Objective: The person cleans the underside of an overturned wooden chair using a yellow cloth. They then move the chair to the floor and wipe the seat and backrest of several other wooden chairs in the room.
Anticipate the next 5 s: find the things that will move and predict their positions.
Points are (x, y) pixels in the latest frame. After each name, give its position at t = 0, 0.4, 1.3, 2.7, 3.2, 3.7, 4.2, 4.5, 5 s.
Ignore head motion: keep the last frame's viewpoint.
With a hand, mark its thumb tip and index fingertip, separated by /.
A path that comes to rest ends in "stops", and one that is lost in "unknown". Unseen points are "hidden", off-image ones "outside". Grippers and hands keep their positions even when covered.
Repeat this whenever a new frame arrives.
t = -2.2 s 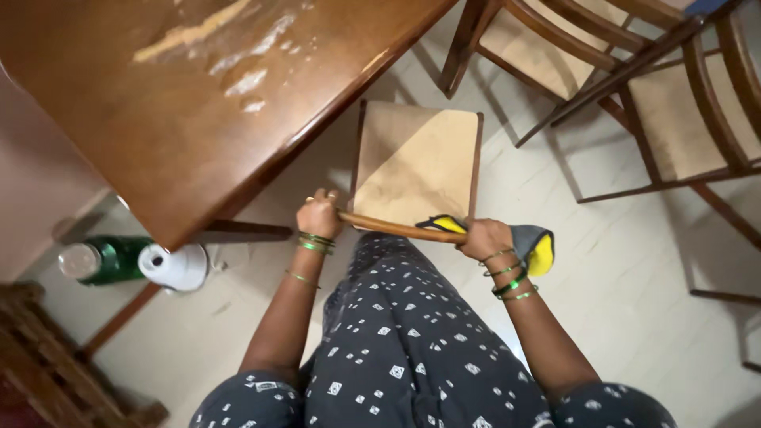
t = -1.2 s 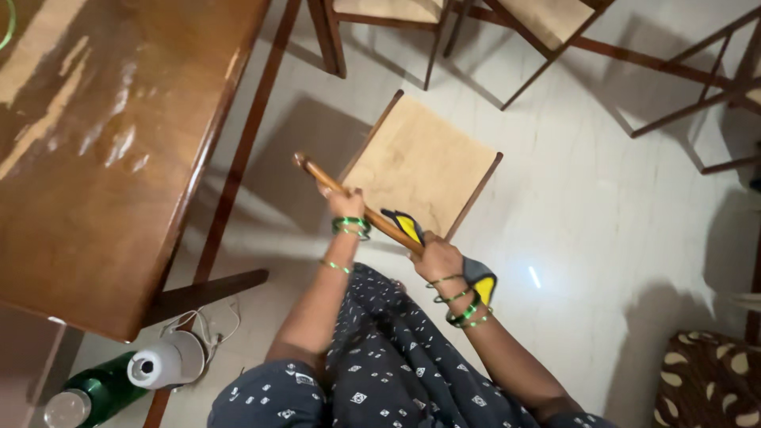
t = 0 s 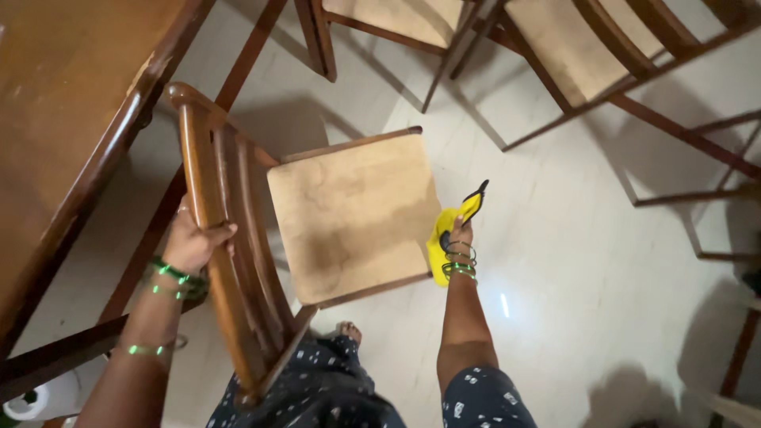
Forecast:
wooden chair with beige seat: (327, 232) (342, 227) outside hidden outside outside outside stops
yellow and grey cloth: (448, 235) (460, 246) (476, 378) (147, 136) (90, 131) (66, 105) outside hidden outside
left hand: (231, 228)/(211, 191) (241, 240)/(218, 196) (134, 350)/(126, 347) outside outside outside outside unknown
right hand: (457, 204)/(461, 204) (442, 210)/(461, 215) (487, 329)/(472, 305) outside outside outside unknown

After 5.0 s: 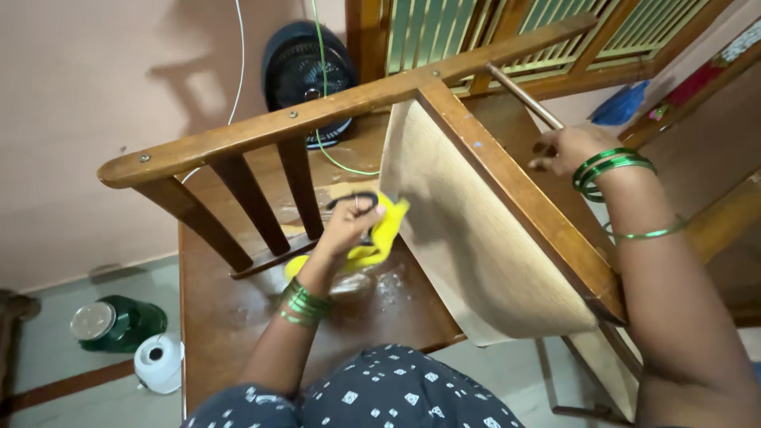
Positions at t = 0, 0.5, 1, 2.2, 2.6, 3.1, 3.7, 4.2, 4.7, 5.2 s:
yellow and grey cloth: (371, 235) (503, 221) (495, 222) (382, 212) (373, 177) (385, 277) (410, 186) (516, 240) (408, 139) (247, 168)
left hand: (386, 211)/(381, 221) (529, 268)/(535, 232) (496, 225)/(502, 218) (372, 196)/(368, 195) (372, 159)/(380, 161) (414, 295)/(406, 294) (422, 181)/(419, 173) (528, 274)/(546, 250) (422, 82)/(412, 84) (258, 156)/(215, 147)
right hand: (528, 158)/(534, 139) (548, 153)/(536, 150) (535, 174)/(539, 151) (538, 178)/(540, 160) (532, 182)/(531, 163) (529, 181)/(532, 155) (556, 175)/(552, 153) (560, 169)/(562, 146) (559, 168)/(559, 146) (544, 179)/(543, 152)

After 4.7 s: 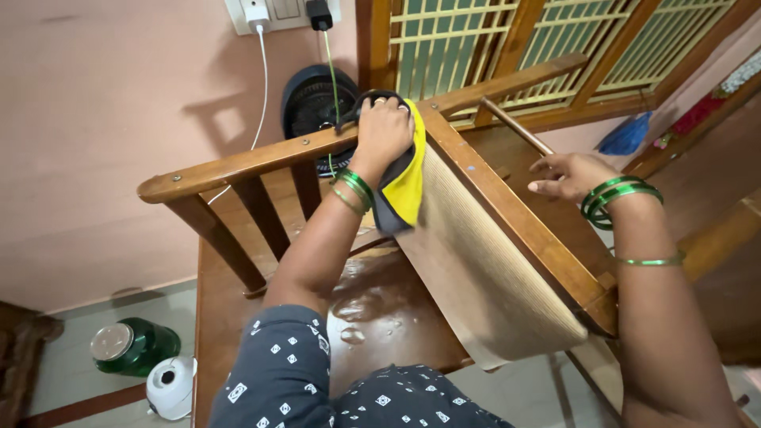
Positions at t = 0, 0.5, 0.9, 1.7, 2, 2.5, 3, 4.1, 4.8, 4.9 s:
yellow and grey cloth: (398, 166) (254, 192) (271, 181) (280, 183) (219, 204) (399, 138) (267, 192) (252, 236) (235, 246) (220, 235)
left hand: (409, 117)/(400, 119) (264, 182)/(228, 175) (306, 175)/(262, 166) (274, 151)/(249, 162) (195, 167)/(188, 181) (412, 115)/(399, 116) (253, 163)/(230, 170) (245, 218)/(218, 208) (237, 237)/(220, 215) (218, 223)/(207, 194)
right hand: (533, 190)/(535, 171) (519, 200)/(520, 176) (500, 204)/(505, 180) (521, 203)/(519, 180) (521, 205)/(521, 180) (533, 204)/(531, 189) (548, 208)/(548, 179) (549, 218)/(550, 198) (554, 218)/(554, 197) (555, 217)/(554, 196)

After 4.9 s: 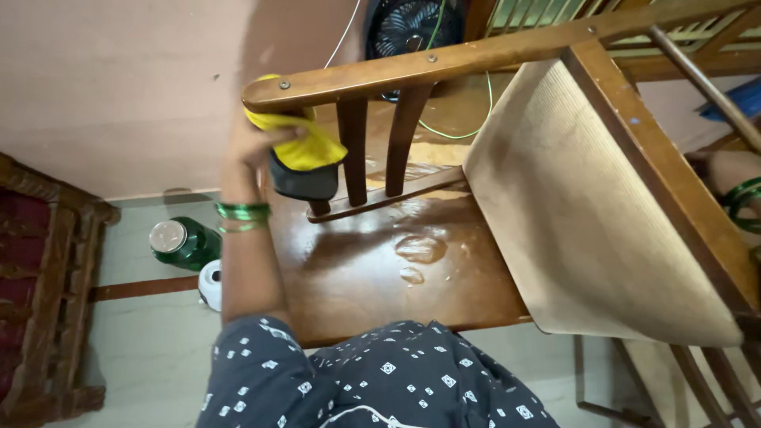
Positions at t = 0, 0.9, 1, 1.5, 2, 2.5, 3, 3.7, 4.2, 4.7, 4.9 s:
yellow and grey cloth: (303, 152) (329, 198) (317, 173) (304, 179) (306, 184) (301, 179) (313, 217) (333, 141) (349, 164) (345, 170) (345, 127)
left hand: (303, 138)/(293, 103) (324, 179)/(297, 178) (314, 156)/(281, 151) (299, 158)/(272, 156) (306, 160)/(278, 154) (297, 158)/(267, 152) (313, 205)/(294, 203) (350, 135)/(318, 125) (352, 142)/(330, 131) (350, 149)/(328, 145) (349, 102)/(325, 85)
right hand: (675, 185)/(677, 160) (695, 166)/(690, 141) (696, 162)/(684, 134) (580, 190)/(590, 116) (570, 178)/(584, 100) (571, 182)/(586, 108) (576, 180)/(587, 109) (586, 182)/(597, 115) (591, 182)/(605, 111) (586, 185)/(593, 121) (587, 186)/(587, 127)

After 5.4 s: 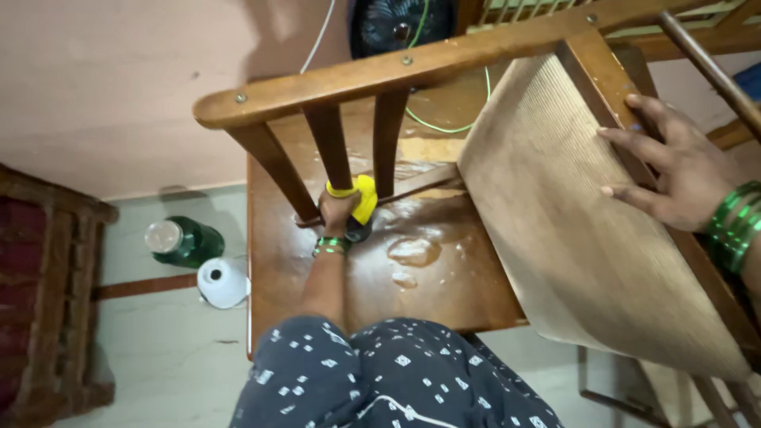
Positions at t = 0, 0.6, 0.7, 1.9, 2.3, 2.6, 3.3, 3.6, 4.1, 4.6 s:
yellow and grey cloth: (359, 202) (344, 141) (343, 144) (346, 173) (355, 199) (348, 121) (359, 196) (349, 124) (360, 192) (358, 139)
left hand: (362, 190)/(349, 184) (344, 109)/(316, 98) (344, 119)/(318, 109) (349, 154)/(340, 132) (356, 177)/(342, 172) (348, 94)/(321, 81) (360, 173)/(335, 175) (350, 95)/(322, 85) (363, 188)/(342, 188) (356, 116)/(324, 114)

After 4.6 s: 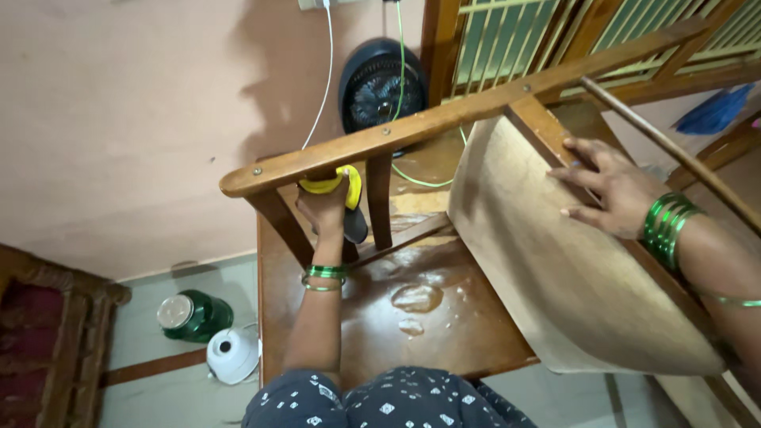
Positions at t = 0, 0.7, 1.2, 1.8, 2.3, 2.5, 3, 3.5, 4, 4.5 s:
yellow and grey cloth: (348, 194) (337, 201) (372, 216) (372, 192) (367, 255) (381, 267) (411, 276) (286, 309) (438, 304) (403, 277)
left hand: (345, 175)/(318, 176) (342, 182)/(317, 182) (359, 188)/(354, 181) (390, 155)/(364, 147) (380, 260)/(362, 252) (399, 279)/(388, 268) (434, 291)/(416, 262) (308, 305)/(290, 299) (457, 328)/(444, 296) (420, 278)/(407, 261)
right hand: (567, 215)/(549, 173) (559, 207)/(546, 165) (559, 209)/(549, 166) (560, 214)/(550, 171) (561, 223)/(548, 178) (565, 221)/(554, 174) (570, 225)/(558, 178) (554, 219)/(544, 177) (544, 205)/(533, 164) (549, 202)/(538, 161)

